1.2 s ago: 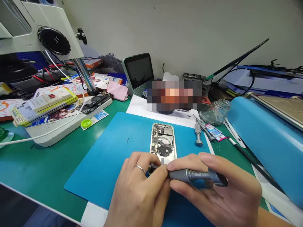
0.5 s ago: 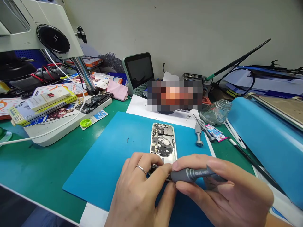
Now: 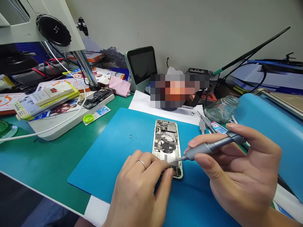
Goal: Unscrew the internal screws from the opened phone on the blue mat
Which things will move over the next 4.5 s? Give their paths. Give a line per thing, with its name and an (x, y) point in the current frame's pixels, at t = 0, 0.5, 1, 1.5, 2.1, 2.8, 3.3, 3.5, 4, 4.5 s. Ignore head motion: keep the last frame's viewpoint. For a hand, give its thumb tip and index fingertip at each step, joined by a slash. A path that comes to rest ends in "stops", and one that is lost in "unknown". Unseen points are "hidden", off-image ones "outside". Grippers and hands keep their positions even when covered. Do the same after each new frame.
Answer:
left hand: (164, 165)/(170, 168) (164, 165)/(172, 167) (162, 165)/(169, 174) (162, 164)/(170, 172) (162, 166)/(170, 171) (162, 166)/(170, 170) (162, 166)/(170, 172) (162, 167)/(170, 171) (161, 167)/(168, 179) (161, 167)/(168, 179)
right hand: (193, 152)/(232, 128) (192, 154)/(226, 127) (189, 155)/(220, 127) (188, 156)/(220, 130) (189, 157)/(223, 128) (186, 157)/(218, 128) (187, 156)/(219, 128) (185, 157)/(216, 128) (186, 158)/(218, 129) (186, 158)/(220, 130)

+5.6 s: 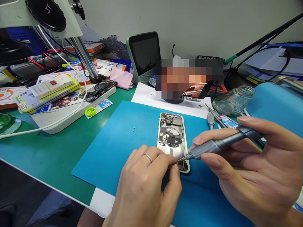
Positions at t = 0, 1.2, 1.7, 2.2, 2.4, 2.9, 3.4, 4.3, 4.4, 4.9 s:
right hand: (195, 150)/(242, 122) (198, 150)/(238, 119) (202, 150)/(245, 120) (207, 151)/(242, 120) (207, 152)/(249, 119) (205, 152)/(243, 116) (204, 152)/(244, 116) (205, 152)/(246, 118) (204, 153)/(245, 118) (204, 154)/(243, 119)

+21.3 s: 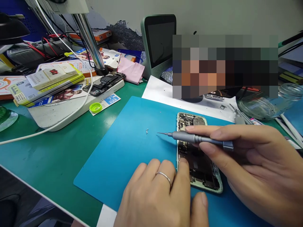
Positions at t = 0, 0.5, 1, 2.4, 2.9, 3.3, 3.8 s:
gray precision screwdriver: (198, 139) (279, 158) (284, 170) outside outside outside outside
left hand: (190, 180)/(184, 158) (178, 161)/(181, 156) (179, 164)/(180, 159) (185, 178)/(193, 170) (187, 177)/(199, 176) (187, 177)/(195, 182) (190, 178)/(201, 182)
right hand: (200, 141)/(206, 135) (281, 152)/outside unknown

